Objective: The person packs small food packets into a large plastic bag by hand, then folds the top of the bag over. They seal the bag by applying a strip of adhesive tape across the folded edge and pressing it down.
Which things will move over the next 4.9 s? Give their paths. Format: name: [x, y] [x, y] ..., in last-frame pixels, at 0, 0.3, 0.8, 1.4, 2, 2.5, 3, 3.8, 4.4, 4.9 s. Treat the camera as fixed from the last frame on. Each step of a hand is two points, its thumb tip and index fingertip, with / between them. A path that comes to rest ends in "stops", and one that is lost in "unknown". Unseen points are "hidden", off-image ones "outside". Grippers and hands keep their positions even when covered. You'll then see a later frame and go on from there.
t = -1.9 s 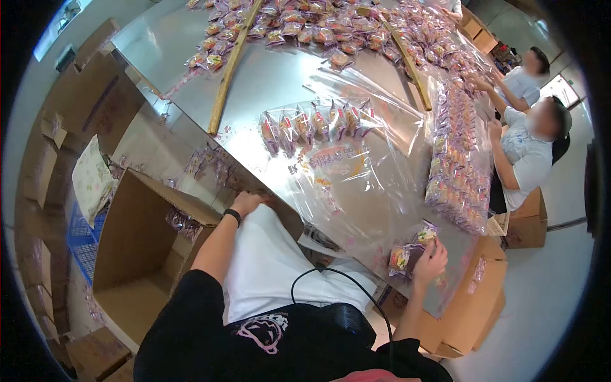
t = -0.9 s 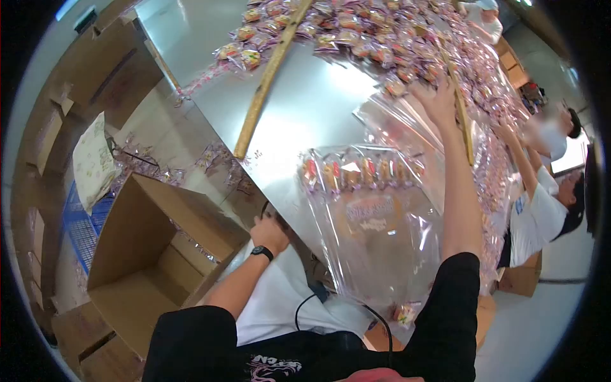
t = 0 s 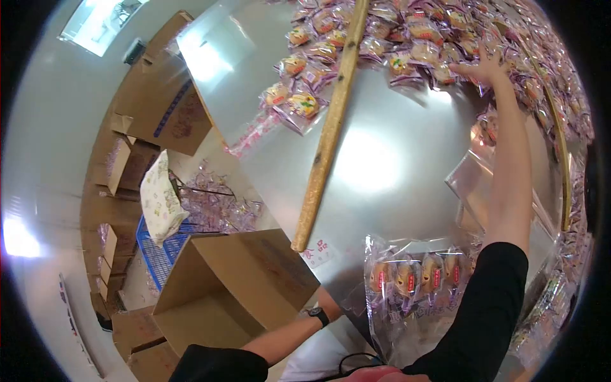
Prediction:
bunch of purple-edged cake packets: hidden hidden hidden hidden [479, 74] [474, 69] [466, 67] hidden outside outside
left hand: [358, 290]/[358, 275] [358, 298]/[356, 277] [352, 291]/[351, 278] [348, 293]/[350, 281] [358, 295]/[360, 284] [365, 297]/[367, 288] [363, 296]/[364, 288] [363, 302]/[351, 292] [354, 336]/[351, 321] outside/[364, 375]
right hand: [452, 69]/[482, 42] [455, 69]/[485, 48] [466, 69]/[484, 44] [463, 62]/[493, 47] [476, 82]/[482, 47] [470, 91]/[459, 47] [465, 78]/[462, 63] unknown

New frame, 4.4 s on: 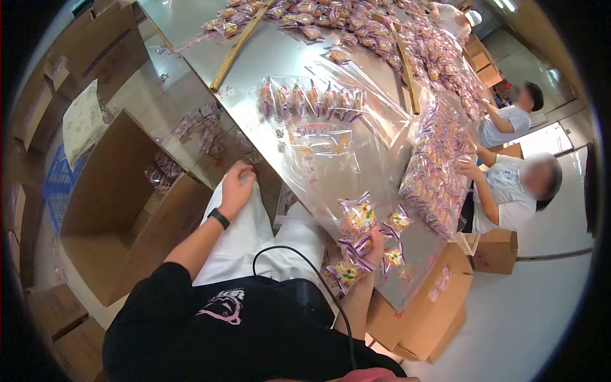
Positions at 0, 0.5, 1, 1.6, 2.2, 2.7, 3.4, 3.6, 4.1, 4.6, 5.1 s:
large clear printed plastic bag: [329, 153] [329, 153] [329, 153] [325, 153] [322, 151] [322, 150] [318, 152] [319, 150] [316, 149] [311, 154] [310, 154]
bunch of purple-edged cake packets: [355, 239] [330, 229] [330, 228] [328, 234] [337, 221] [314, 187] [315, 169] [311, 165] [319, 163] [314, 154] [318, 149]
left hand: [253, 177]/[248, 167] [281, 185]/[271, 159] [280, 180]/[291, 159] [292, 174]/[294, 170] [275, 168]/[275, 165] [272, 178]/[280, 141] [276, 183]/[279, 143] [279, 184]/[280, 152] [276, 187]/[279, 165] [271, 189]/[276, 170] [264, 193]/[266, 168]
right hand: [379, 227]/[358, 214] [337, 225]/[336, 209] [336, 224]/[335, 208] [341, 227]/[328, 207] [341, 210]/[330, 195] [309, 184]/[313, 169] [320, 157]/[319, 152] [311, 158]/[320, 145] [321, 165]/[339, 142] [322, 152]/[333, 131] [319, 149]/[340, 129]

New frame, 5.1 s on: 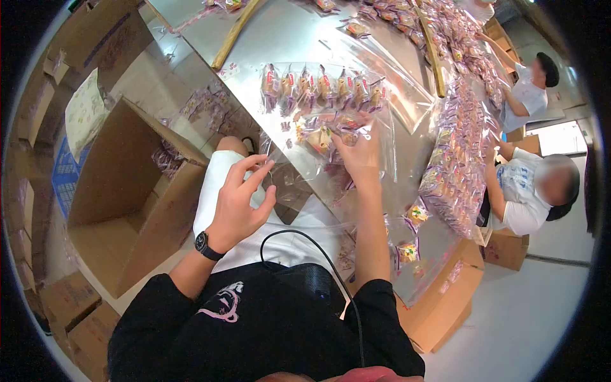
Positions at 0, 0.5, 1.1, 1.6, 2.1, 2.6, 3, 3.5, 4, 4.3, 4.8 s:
bunch of purple-edged cake packets: [334, 136] [333, 133] [331, 133] [335, 131] [334, 132] [344, 136] [345, 138] [347, 137] [352, 137] [357, 129] [356, 132]
left hand: [271, 190]/[273, 163] [266, 188]/[271, 163] [271, 201]/[278, 188] [344, 172]/[341, 142] [324, 156]/[321, 132] [342, 138]/[325, 119] [347, 141]/[332, 122] [339, 144]/[326, 124] [350, 139]/[346, 121] [349, 118]/[350, 114] [351, 129]/[353, 121]
right hand: [334, 136]/[359, 113] [334, 133]/[345, 108] [339, 122]/[361, 106] [335, 132]/[351, 117] [339, 134]/[348, 123] [356, 155]/[374, 127] [353, 147]/[361, 131] [357, 144]/[365, 130] [352, 144]/[365, 126] [353, 140]/[372, 121] [347, 140]/[366, 118]

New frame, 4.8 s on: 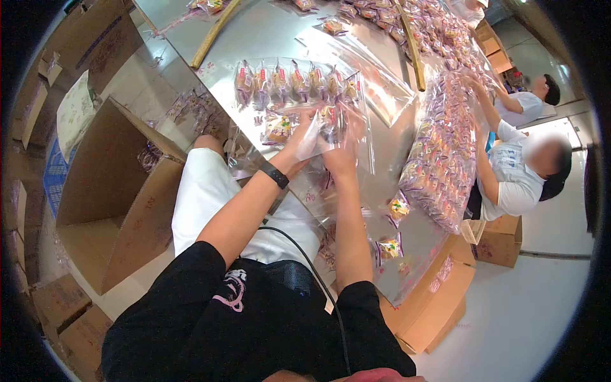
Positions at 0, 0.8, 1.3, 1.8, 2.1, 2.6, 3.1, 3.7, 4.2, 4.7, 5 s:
large clear printed plastic bag: [301, 132] [301, 136] [297, 126] [300, 122] [300, 122] [298, 122] [297, 123] [294, 126] [292, 121] stops
bunch of purple-edged cake packets: [327, 122] [338, 111] [319, 81] [329, 80] [320, 77] [315, 77] [312, 81] hidden hidden hidden hidden
left hand: [322, 120]/[325, 112] [301, 93]/[297, 73] [298, 85]/[298, 75] [292, 80]/[291, 77] [292, 82]/[289, 73] [285, 79]/[282, 71] [285, 87]/[284, 64] [269, 85]/[273, 56] [269, 78]/[271, 55] [275, 74]/[275, 57] [288, 84]/[288, 54]
right hand: [318, 130]/[336, 107] [342, 109]/[348, 101] [310, 78]/[324, 67] [320, 78]/[338, 69] [301, 80]/[326, 66] [301, 78]/[313, 64] [303, 93]/[316, 66] [293, 92]/[314, 67] [288, 82]/[290, 61] [288, 78]/[294, 63] [304, 93]/[318, 63]

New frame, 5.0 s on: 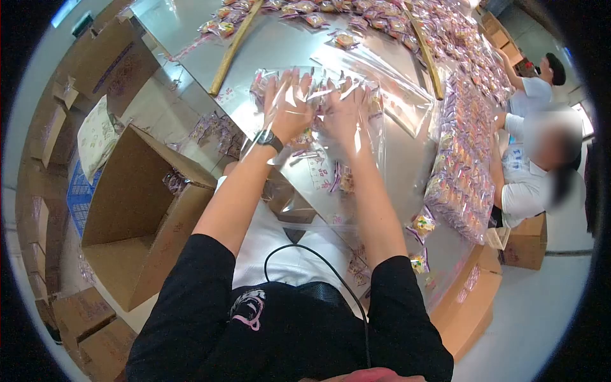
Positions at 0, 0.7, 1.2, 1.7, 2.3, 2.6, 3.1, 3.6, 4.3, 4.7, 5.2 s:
large clear printed plastic bag: [315, 143] [314, 143] [307, 139] [309, 134] [303, 129] [306, 129] [309, 129] [310, 135] [315, 141] stops
left hand: [308, 107]/[305, 77] [313, 95]/[317, 78] [315, 101]/[320, 77] [254, 146]/[242, 125] [237, 146]/[240, 134] [239, 146]/[241, 132] [304, 179]/[303, 157] [307, 132]/[295, 110] [337, 141]/[327, 123] [356, 133]/[349, 130] [349, 119]/[340, 117]
right hand: [324, 115]/[335, 83] [335, 106]/[343, 85] [335, 106]/[348, 86] [277, 110]/[278, 81] [284, 88]/[280, 69] [280, 85]/[287, 70] [311, 125]/[323, 102] [298, 149]/[319, 117] [339, 147]/[358, 137] [328, 162]/[357, 142] [334, 140]/[352, 116]

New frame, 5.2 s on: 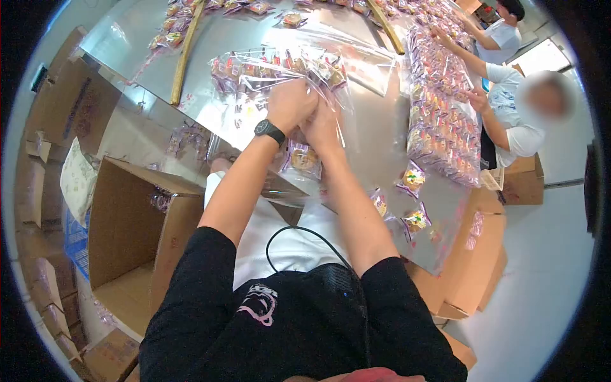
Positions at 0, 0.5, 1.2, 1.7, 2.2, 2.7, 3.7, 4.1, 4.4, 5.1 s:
left hand: [310, 91]/[302, 92] [331, 85]/[333, 79] [327, 84]/[340, 73] [331, 79]/[341, 71] [323, 82]/[331, 72] [317, 80]/[321, 74] [329, 93]/[330, 64] [332, 92]/[336, 66] [327, 90]/[333, 79] [327, 86]/[326, 60]
right hand: [301, 116]/[313, 88] [326, 97]/[345, 97] [333, 97]/[349, 94] [340, 99]/[353, 94] [343, 96]/[353, 93] [339, 95]/[349, 88] [332, 92]/[344, 82] [328, 132]/[356, 105] [353, 113]/[352, 107] [341, 111]/[347, 107]

